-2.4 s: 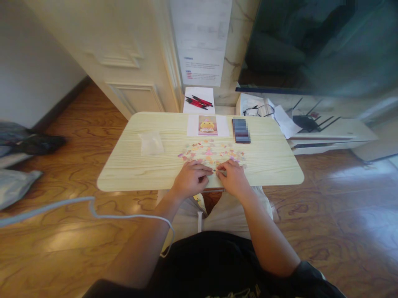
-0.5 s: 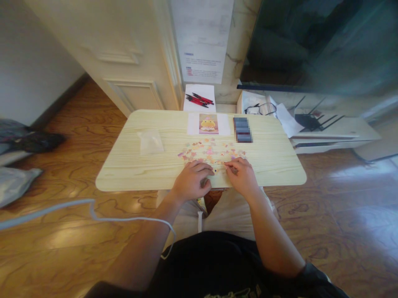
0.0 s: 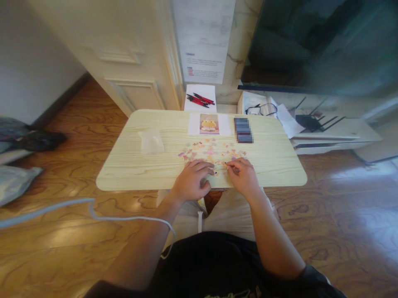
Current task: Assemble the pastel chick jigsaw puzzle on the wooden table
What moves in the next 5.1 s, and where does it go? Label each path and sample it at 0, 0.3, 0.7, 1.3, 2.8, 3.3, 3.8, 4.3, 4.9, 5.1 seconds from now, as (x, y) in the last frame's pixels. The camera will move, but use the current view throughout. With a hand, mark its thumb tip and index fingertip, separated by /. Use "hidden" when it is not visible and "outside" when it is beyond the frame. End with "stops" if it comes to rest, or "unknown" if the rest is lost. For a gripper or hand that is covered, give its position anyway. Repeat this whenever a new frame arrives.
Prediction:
left hand: (207, 183)/(216, 176) (206, 183)/(214, 177) (209, 184)/(218, 176) (210, 184)/(219, 174) (211, 183)/(219, 173) (210, 183)/(219, 174) (210, 183)/(219, 174) (210, 182)/(218, 174) (205, 178)/(213, 168) (206, 178)/(213, 170)
right hand: (230, 167)/(225, 165) (230, 167)/(226, 164) (230, 167)/(226, 164) (229, 159)/(224, 157) stops

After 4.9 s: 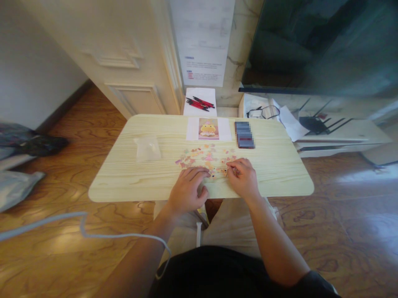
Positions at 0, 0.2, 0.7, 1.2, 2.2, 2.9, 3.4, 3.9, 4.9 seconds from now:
left hand: (204, 188)/(212, 177) (204, 188)/(212, 180) (207, 188)/(215, 174) (210, 186)/(215, 172) (208, 183)/(212, 172) (204, 177)/(204, 166) (203, 175)/(205, 162) stops
right hand: (230, 167)/(226, 166) (231, 167)/(226, 166) (230, 168)/(225, 166) (230, 167)/(225, 166) (230, 167)/(225, 166) (211, 180)/(209, 171) (211, 178)/(212, 172) (212, 175)/(212, 169) (211, 171)/(210, 166)

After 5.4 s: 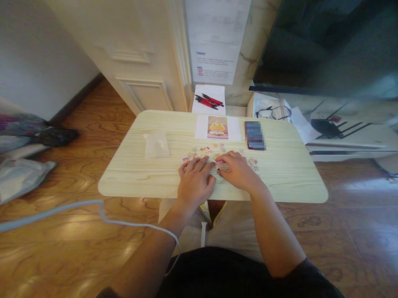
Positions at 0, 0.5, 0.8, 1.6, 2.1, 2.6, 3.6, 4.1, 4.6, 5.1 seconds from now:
left hand: (211, 176)/(216, 165) (210, 175)/(215, 162) (209, 176)/(214, 164) (210, 178)/(216, 166) (213, 181)/(220, 167) (215, 177)/(216, 166) (215, 174)/(215, 164) (212, 171)/(215, 163) (200, 169)/(206, 167) (203, 170)/(210, 169)
right hand: (220, 170)/(216, 161) (223, 167)/(217, 163) (219, 169)/(214, 166) (224, 166)/(218, 162) (225, 165)/(218, 161) (227, 168)/(220, 164) (227, 168)/(225, 165) (236, 166)/(231, 163) (240, 176)/(235, 173) (242, 171)/(237, 167)

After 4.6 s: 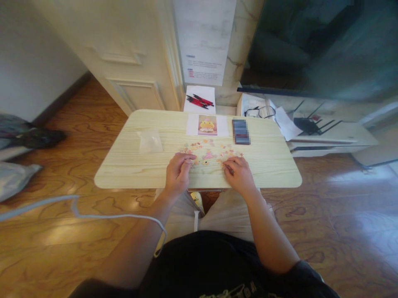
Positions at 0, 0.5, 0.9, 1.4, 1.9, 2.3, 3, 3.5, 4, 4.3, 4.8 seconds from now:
left hand: (190, 160)/(196, 159) (193, 161)/(200, 161) (191, 160)/(200, 162) (198, 162)/(205, 160) (196, 161)/(203, 161) (195, 161)/(202, 161) (204, 170)/(209, 165) (201, 169)/(204, 163) (202, 170)/(204, 164) (204, 172)/(206, 164) (213, 184)/(220, 177)
right hand: (226, 167)/(222, 165) (228, 162)/(224, 160) (226, 163)/(224, 159) (222, 165)/(222, 159) (224, 163)/(222, 161) (224, 163)/(223, 161) (229, 162)/(223, 160) (225, 163)/(225, 160) (224, 161)/(222, 159) (222, 165)/(214, 160) (225, 160)/(216, 159)

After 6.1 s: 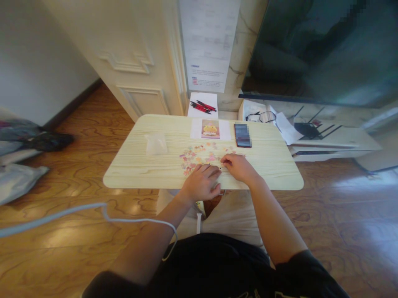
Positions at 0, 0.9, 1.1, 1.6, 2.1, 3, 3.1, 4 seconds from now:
left hand: (219, 186)/(223, 174) (219, 184)/(223, 173) (219, 184)/(223, 172) (220, 184)/(223, 172) (219, 185)/(224, 173) (205, 165)/(210, 159) (205, 164)/(212, 158) (209, 166)/(215, 161)
right hand: (226, 163)/(221, 164) (226, 166)/(226, 168) (226, 165)/(226, 168) (227, 165)/(226, 167) (226, 164)/(226, 163) (220, 168)/(222, 163) stops

